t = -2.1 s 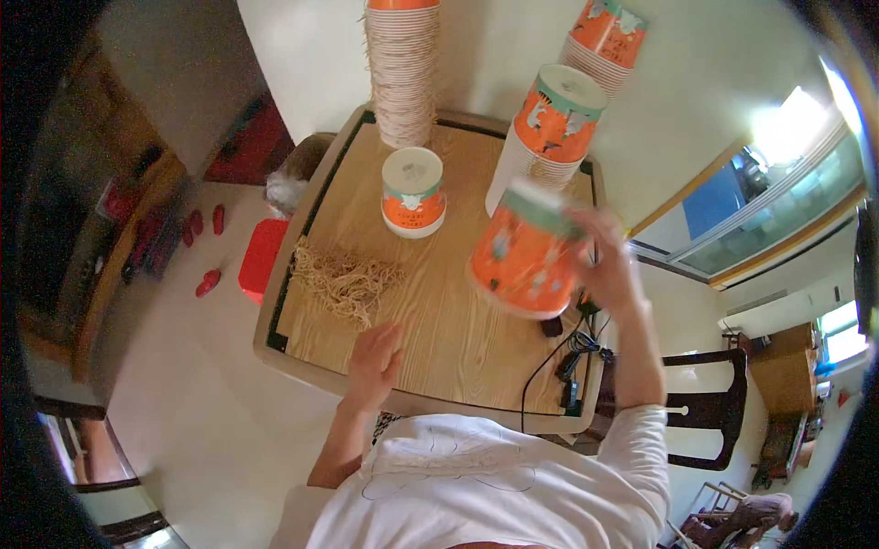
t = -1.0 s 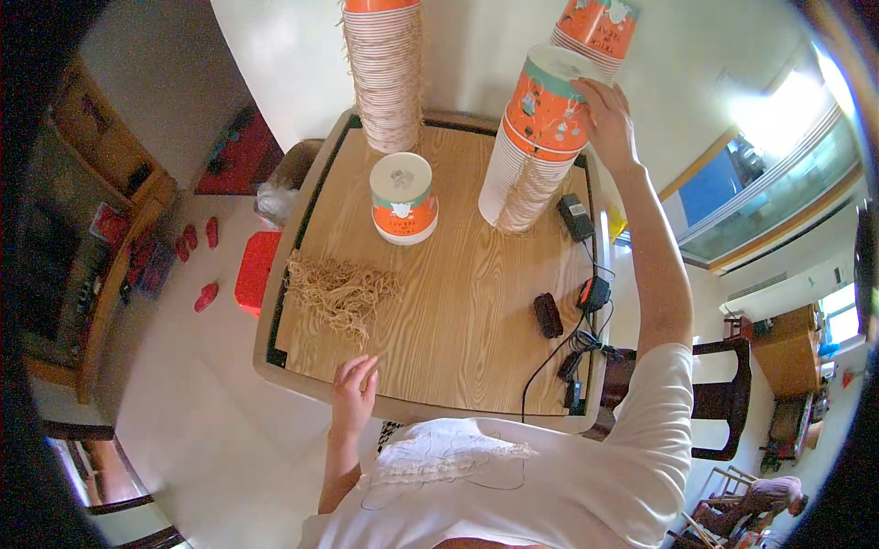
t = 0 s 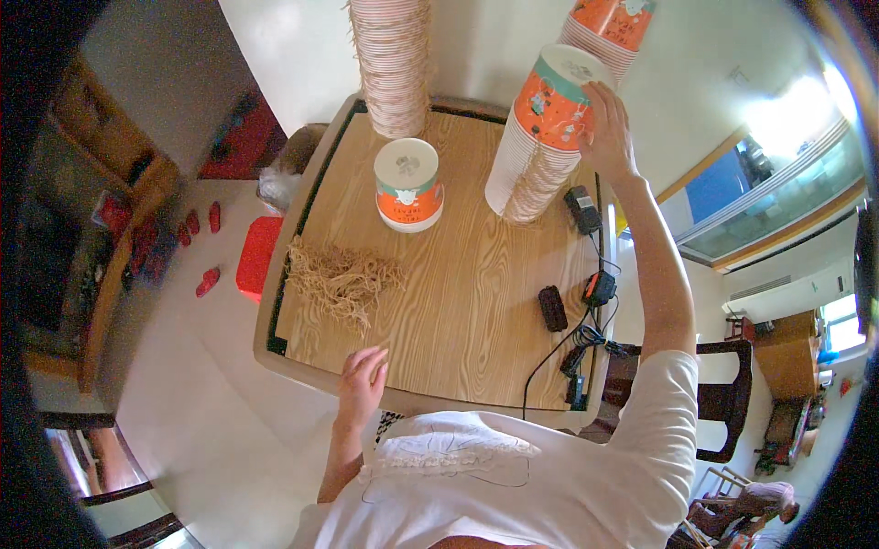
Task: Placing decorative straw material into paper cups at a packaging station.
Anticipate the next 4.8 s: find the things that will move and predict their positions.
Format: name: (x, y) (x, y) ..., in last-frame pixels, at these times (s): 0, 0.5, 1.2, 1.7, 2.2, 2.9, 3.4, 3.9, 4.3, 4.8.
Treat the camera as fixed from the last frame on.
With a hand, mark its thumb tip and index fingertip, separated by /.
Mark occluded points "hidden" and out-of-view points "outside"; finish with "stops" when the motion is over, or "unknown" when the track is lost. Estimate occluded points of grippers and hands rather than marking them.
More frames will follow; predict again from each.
orange paper cup with green band: (408, 180) (408, 180) (415, 197) (414, 210) (417, 195) (413, 244) (424, 349) (449, 347) (449, 347) (445, 359)
short stack of orange paper cups: (409, 222) (409, 222) (409, 222) (409, 222) (409, 222) (409, 222) (409, 222) (406, 201) (411, 190) (411, 190)
piece of tan twine: hidden hidden hidden hidden hidden hidden hidden hidden (351, 291) (291, 290)
left hand: (383, 366)/(383, 353) (379, 365)/(379, 350) (379, 220)/(377, 217) (376, 214)/(376, 216) (373, 201)/(373, 207) (349, 205)/(353, 199) (377, 349)/(384, 341) (370, 311)/(368, 310) (356, 287)/(354, 286) (268, 296)/(274, 279)
right hand: (586, 125)/(589, 85) (597, 157)/(593, 91) (456, 210)/(454, 209) (456, 222)/(454, 219) (458, 206)/(454, 210) (466, 200)/(459, 192) (475, 353)/(460, 352) (431, 207)/(416, 184) (437, 231)/(432, 206) (487, 350)/(476, 323)

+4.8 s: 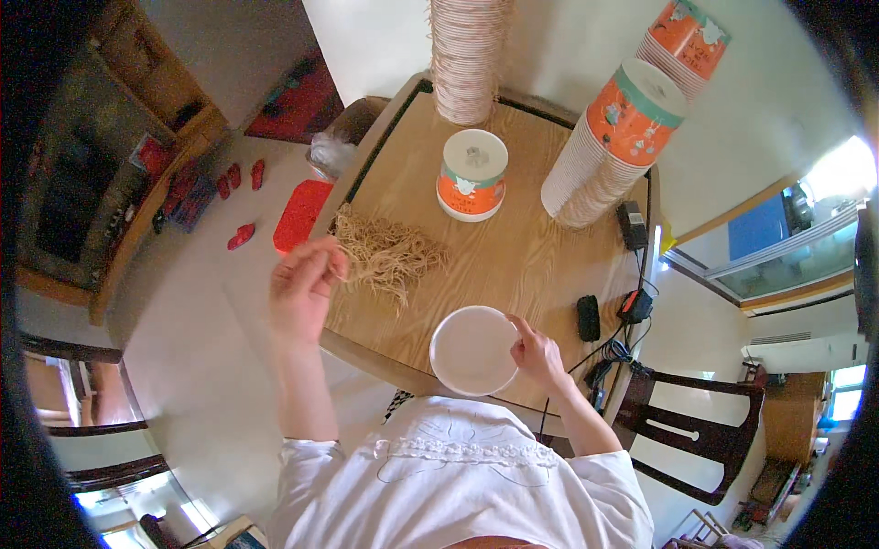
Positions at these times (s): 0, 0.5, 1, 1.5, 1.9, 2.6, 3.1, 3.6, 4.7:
orange paper cup with green band: (475, 350) (455, 361) (467, 339) stops
piece of tan twine: (343, 255) (407, 344) (414, 342) (380, 355) (453, 361) (482, 358) (490, 353) (495, 351) (499, 337)
left hand: (317, 258)/(327, 242) (405, 344)/(400, 345) (412, 345)/(411, 344) (377, 353)/(374, 353) (455, 374)/(454, 349) (480, 360)/(477, 356) (490, 359)/(486, 355) (495, 356)/(491, 355) (493, 340)/(493, 338)
right hand: (520, 348)/(514, 319) (499, 334)/(502, 314) (503, 360)/(511, 333) (479, 373)/(475, 379) (458, 381)/(459, 376) (494, 360)/(491, 359) (499, 357)/(499, 363) (502, 342)/(506, 361) (508, 338)/(507, 340)

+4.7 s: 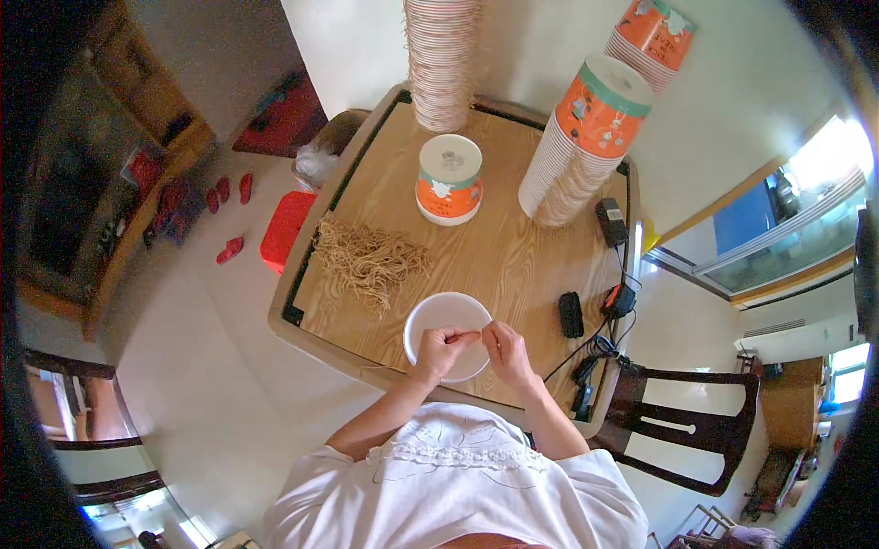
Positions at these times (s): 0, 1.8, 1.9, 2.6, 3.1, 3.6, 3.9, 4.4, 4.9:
piece of tan twine: (479, 334) (479, 315) (479, 315) (476, 311) (477, 314) (477, 314) (473, 310) (470, 319) (471, 321)
left hand: (473, 336)/(474, 335) (472, 317)/(470, 315) (471, 316)/(469, 314) (468, 312)/(467, 313) (473, 317)/(476, 316) (474, 317)/(474, 314) (469, 314)/(468, 313) (462, 324)/(461, 322) (464, 324)/(463, 322)
right hand: (487, 333)/(487, 336) (490, 305)/(490, 313) (492, 301)/(491, 308) (489, 309)/(487, 304) (485, 317)/(483, 313) (486, 314)/(485, 316) (487, 307)/(483, 304) (482, 315)/(475, 313) (483, 317)/(477, 316)

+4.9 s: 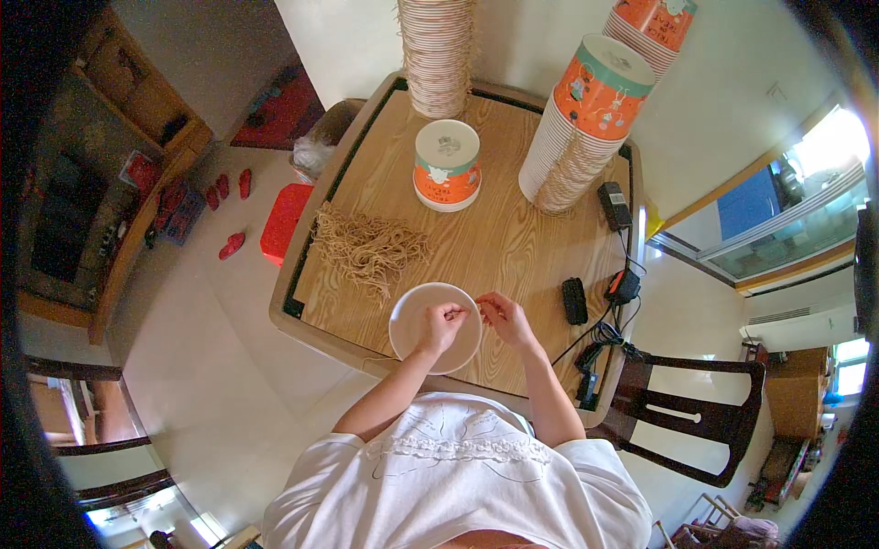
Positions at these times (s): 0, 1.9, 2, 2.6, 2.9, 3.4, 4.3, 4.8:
orange paper cup with green band: (435, 328) (484, 362) stops

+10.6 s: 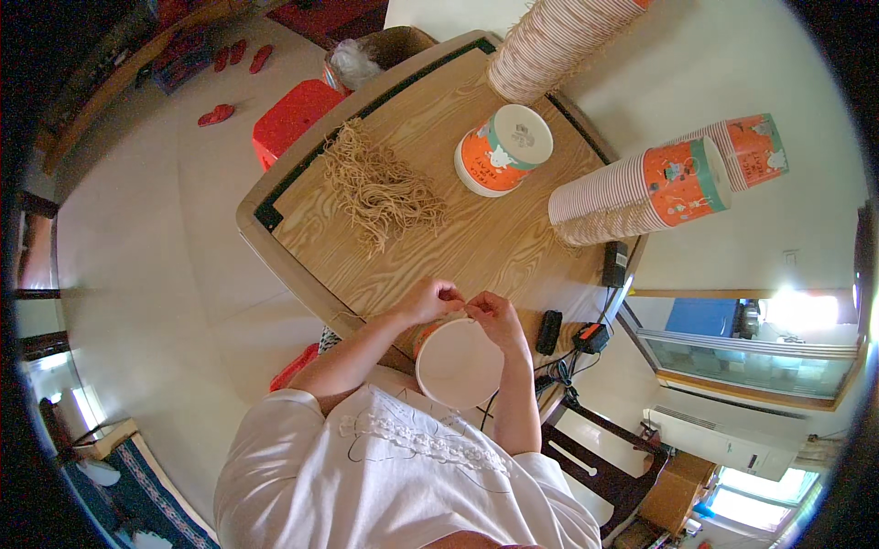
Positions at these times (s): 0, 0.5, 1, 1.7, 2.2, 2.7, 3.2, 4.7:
orange paper cup with green band: (459, 362) (462, 360) (460, 359) (459, 368) (446, 361) (452, 360) (460, 354) (418, 313)
piece of tan twine: (464, 306) (465, 298) (469, 304) (470, 318) (461, 316) (466, 317) (435, 302) (365, 328)
left hand: (462, 306)/(460, 302) (458, 294)/(455, 290) (465, 297)/(464, 296) (466, 319)/(472, 309) (458, 313)/(458, 309) (462, 316)/(462, 312) (439, 301)/(437, 298) (350, 295)/(354, 279)
right hand: (470, 307)/(471, 310) (476, 301)/(474, 297) (472, 309)/(471, 307) (473, 326)/(473, 323) (467, 321)/(463, 316) (482, 333)/(479, 323) (498, 326)/(500, 320) (461, 322)/(469, 298)

